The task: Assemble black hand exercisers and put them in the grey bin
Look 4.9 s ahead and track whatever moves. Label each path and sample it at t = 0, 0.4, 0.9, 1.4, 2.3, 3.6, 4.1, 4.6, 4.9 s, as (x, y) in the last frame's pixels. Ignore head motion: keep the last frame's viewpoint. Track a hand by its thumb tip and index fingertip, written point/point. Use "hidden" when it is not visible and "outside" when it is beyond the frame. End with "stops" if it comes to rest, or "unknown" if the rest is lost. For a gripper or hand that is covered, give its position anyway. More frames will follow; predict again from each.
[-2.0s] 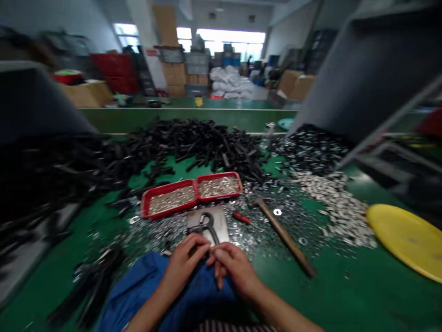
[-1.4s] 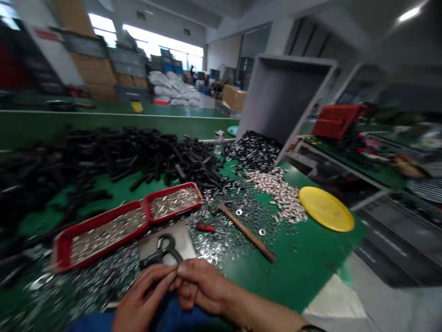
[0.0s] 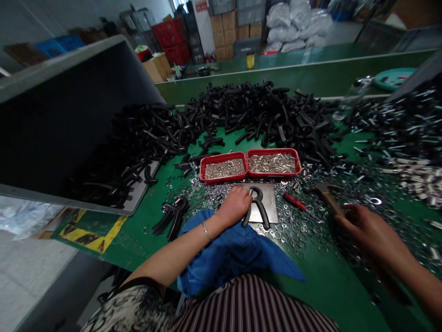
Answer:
black hand exerciser: (256, 203) (253, 203) (249, 206) (250, 202) (256, 203) (250, 204) (233, 207) (173, 210) (173, 210)
wooden-handled hammer: (349, 229) (352, 221) (277, 215) (293, 218) (292, 226) (279, 198) (298, 211) (317, 213) (314, 217)
left hand: (251, 200)/(250, 202) (244, 194)/(246, 194) (232, 193)/(234, 192) (242, 187)/(244, 187) (252, 187)/(251, 188) (253, 216)/(243, 208) (224, 213)/(220, 212) (165, 200)/(164, 196) (177, 179)/(181, 173)
right hand: (337, 215)/(341, 209) (332, 208)/(328, 211) (275, 215)/(278, 221) (281, 212)/(278, 218) (287, 217)/(280, 221) (274, 199)/(281, 207) (290, 220)/(294, 211) (311, 216)/(307, 209) (307, 228)/(299, 217)

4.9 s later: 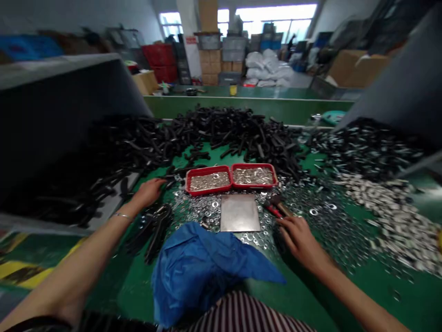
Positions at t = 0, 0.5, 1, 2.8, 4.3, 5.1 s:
wooden-handled hammer: (291, 223) (299, 232) stops
black exerciser handle with spring mount: hidden (177, 181) (183, 200) (199, 230) (234, 200) (241, 203)
left hand: (163, 190)/(168, 185) (177, 183)/(172, 182) (199, 201)/(197, 200) (193, 235)/(194, 232) (249, 205)/(250, 203) (243, 210)/(242, 197)
right hand: (286, 233)/(280, 223) (373, 221)/(365, 220) unknown

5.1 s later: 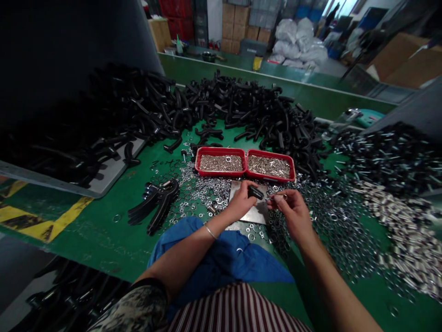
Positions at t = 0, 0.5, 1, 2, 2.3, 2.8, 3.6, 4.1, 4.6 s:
black exerciser handle with spring mount: (253, 193) (265, 206) (244, 191) (254, 198) (253, 193) (248, 203) (252, 205) (252, 207) (258, 203)
left hand: (254, 201)/(256, 187) (269, 215)/(269, 201) (250, 176)/(250, 179) (264, 190)/(262, 191) (263, 189)/(260, 190) (255, 181)/(250, 187) (260, 185)/(258, 191) (266, 189)/(264, 193) (264, 190)/(260, 192)
right hand: (277, 197)/(279, 195) (272, 197)/(273, 195) (256, 238)/(253, 238) (261, 203)/(265, 199) (263, 196)/(255, 203) (342, 194)/(340, 195) (268, 202)/(273, 195) (272, 212)/(270, 205) (265, 199)/(265, 208)

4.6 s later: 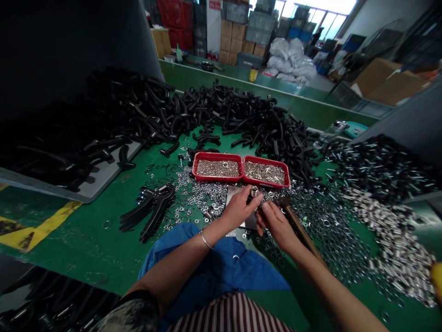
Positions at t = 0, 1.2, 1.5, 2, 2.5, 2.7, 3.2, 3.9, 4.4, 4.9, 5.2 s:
wooden-handled hammer: (301, 231) (301, 231) (301, 231) (301, 231) (301, 231) (301, 231) (304, 235) (325, 230) (299, 221) (302, 227) (309, 230)
black exerciser handle with spring mount: (254, 208) (253, 202) (253, 203) (243, 216) (238, 207) (238, 207) (238, 207) (239, 211) (242, 208) (240, 208) (247, 220)
right hand: (262, 204)/(261, 213) (261, 208)/(258, 220) (259, 209)/(258, 220) (253, 245)/(246, 244) (239, 246)/(240, 243) (256, 241)/(251, 236) (294, 227)/(294, 217) (311, 217)/(311, 217) (291, 225)/(290, 203) (283, 208)/(278, 198) (258, 210)/(251, 210)

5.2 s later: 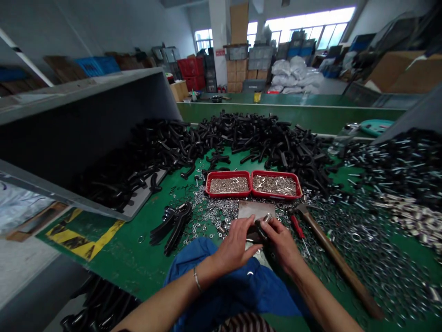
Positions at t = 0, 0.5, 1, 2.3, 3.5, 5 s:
black exerciser handle with spring mount: (256, 232) (253, 232) (256, 234) (268, 236) (263, 227) (257, 233)
black hooked exerciser handle: hidden (223, 160) (218, 147) (258, 225) (260, 215) (250, 219)
left hand: (260, 244)/(255, 215) (218, 160)/(222, 157) (222, 147)/(220, 144) (265, 211)/(265, 219) (271, 236)/(256, 211) (271, 180)/(269, 178)
right hand: (264, 221)/(260, 222) (263, 214)/(260, 214) (266, 213)/(261, 214) (273, 211)/(277, 220) (263, 217)/(257, 216) (273, 180)/(272, 179)

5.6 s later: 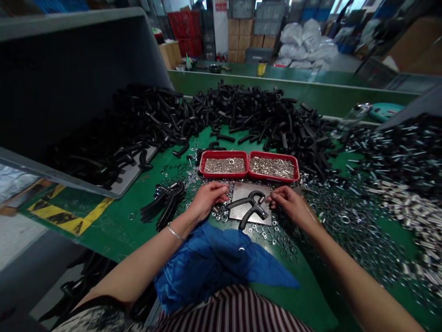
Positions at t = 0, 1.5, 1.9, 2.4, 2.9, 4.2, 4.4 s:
wooden-handled hammer: hidden (320, 215) (301, 212) (290, 215) (337, 220) (329, 219) (329, 219)
red-handled screwdriver: (292, 212) (292, 212) (292, 212) (292, 212) (292, 212) (262, 189) (251, 179)
black exerciser handle with spring mount: (250, 215) (251, 210) (252, 210) (253, 212) (255, 206) (255, 210) (256, 210)
black hooked exerciser handle: (244, 201) (252, 197) (255, 197) (249, 200) (242, 203) stops
left hand: (227, 186)/(228, 187) (255, 197)/(253, 199) (258, 203)/(253, 200) (257, 214)/(249, 188) (247, 203)/(240, 186) (248, 203)/(246, 192) (248, 203)/(246, 193)
right hand: (273, 193)/(274, 194) (310, 211)/(313, 207) (299, 216)/(290, 198) (287, 221)/(277, 204) (316, 206)/(314, 200) (255, 187)/(258, 187) (246, 180)/(251, 180)

